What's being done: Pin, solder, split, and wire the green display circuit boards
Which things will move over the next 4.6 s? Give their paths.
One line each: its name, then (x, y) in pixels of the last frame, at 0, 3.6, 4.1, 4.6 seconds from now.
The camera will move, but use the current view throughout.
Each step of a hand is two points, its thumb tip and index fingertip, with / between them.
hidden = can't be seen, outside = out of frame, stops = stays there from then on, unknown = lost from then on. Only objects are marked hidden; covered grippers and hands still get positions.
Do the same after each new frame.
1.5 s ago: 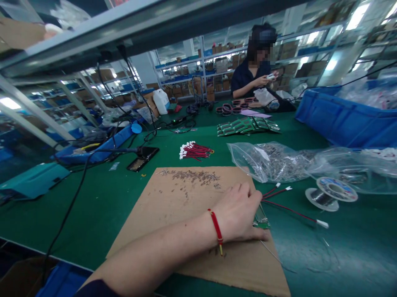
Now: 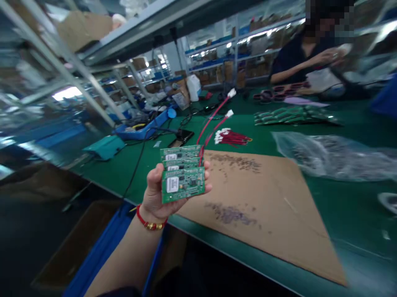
green three-display circuit board panel: hidden hidden (250, 177) (267, 194)

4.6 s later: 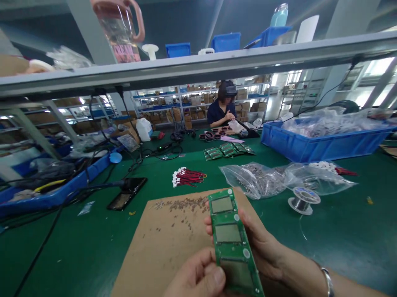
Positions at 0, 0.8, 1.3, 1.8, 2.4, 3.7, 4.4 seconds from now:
green three-display circuit board panel: (232, 243) (239, 241) (240, 257) (236, 259) (236, 248) (234, 254) (231, 255)
left hand: (220, 256)/(225, 259) (160, 199)/(162, 200) (205, 202)/(210, 200) (211, 201)/(211, 197) (202, 212)/(203, 207) (209, 218)/(208, 220) (209, 217)/(211, 222)
right hand: (238, 209)/(213, 219) (234, 215)/(216, 247) (229, 222)/(216, 274) (229, 219)/(212, 269) (231, 215)/(212, 244) (226, 219)/(211, 265) (224, 225)/(207, 232)

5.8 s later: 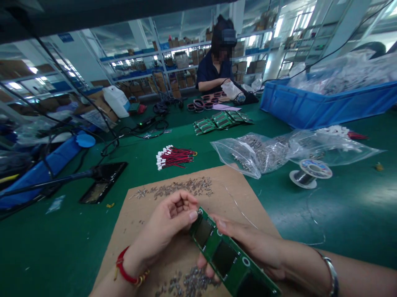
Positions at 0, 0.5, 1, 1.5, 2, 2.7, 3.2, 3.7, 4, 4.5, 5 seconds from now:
green three-display circuit board panel: (226, 257) (231, 258) (233, 223) (230, 220) (228, 219) (225, 222) (228, 222) (230, 219) (230, 222) (230, 219) (229, 222)
small metal pins: hidden hidden (196, 199) (203, 211) (203, 211) (203, 214) (202, 215) (205, 215) (203, 218) (203, 215) (200, 216)
left hand: (198, 209)/(196, 205) (209, 196)/(212, 196) (193, 202)/(196, 205) (200, 213)/(202, 212) (202, 213)/(200, 217) (201, 209)/(202, 222) (196, 207)/(204, 224) (205, 215)/(204, 221) (199, 208)/(197, 236) (205, 219)/(204, 213) (197, 208)/(200, 221)
right hand: (217, 221)/(197, 228) (220, 214)/(200, 262) (235, 194)/(209, 208) (232, 191)/(207, 204) (232, 191)/(208, 205) (231, 193)/(207, 207) (232, 193)/(208, 209) (232, 190)/(210, 205) (232, 194)/(210, 213) (233, 190)/(211, 207) (233, 194)/(210, 210)

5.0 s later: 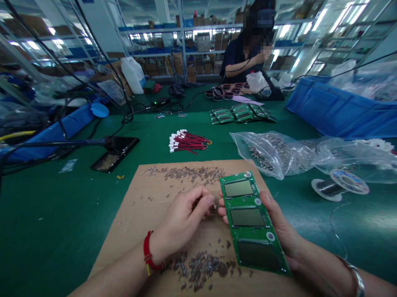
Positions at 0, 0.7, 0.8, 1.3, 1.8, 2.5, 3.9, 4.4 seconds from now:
green three-display circuit board panel: (249, 218) (232, 245) (234, 251) (235, 250) (235, 250) (234, 250) (243, 235) (241, 238)
small metal pins: (214, 205) (209, 192) (211, 194) (226, 209) (217, 207) hidden hidden hidden
left hand: (213, 197)/(213, 210) (207, 194)/(208, 190) (209, 198)/(211, 194) (222, 216)/(228, 214) (213, 200)/(213, 213) (219, 218)/(218, 222) (216, 216)/(215, 222) (228, 227)/(227, 230)
right hand: (257, 190)/(227, 202) (227, 217)/(224, 237) (226, 221)/(222, 228) (227, 213)/(224, 213) (229, 205)/(224, 201) (237, 222)/(237, 228) (245, 212)/(219, 217) (241, 203)/(222, 237)

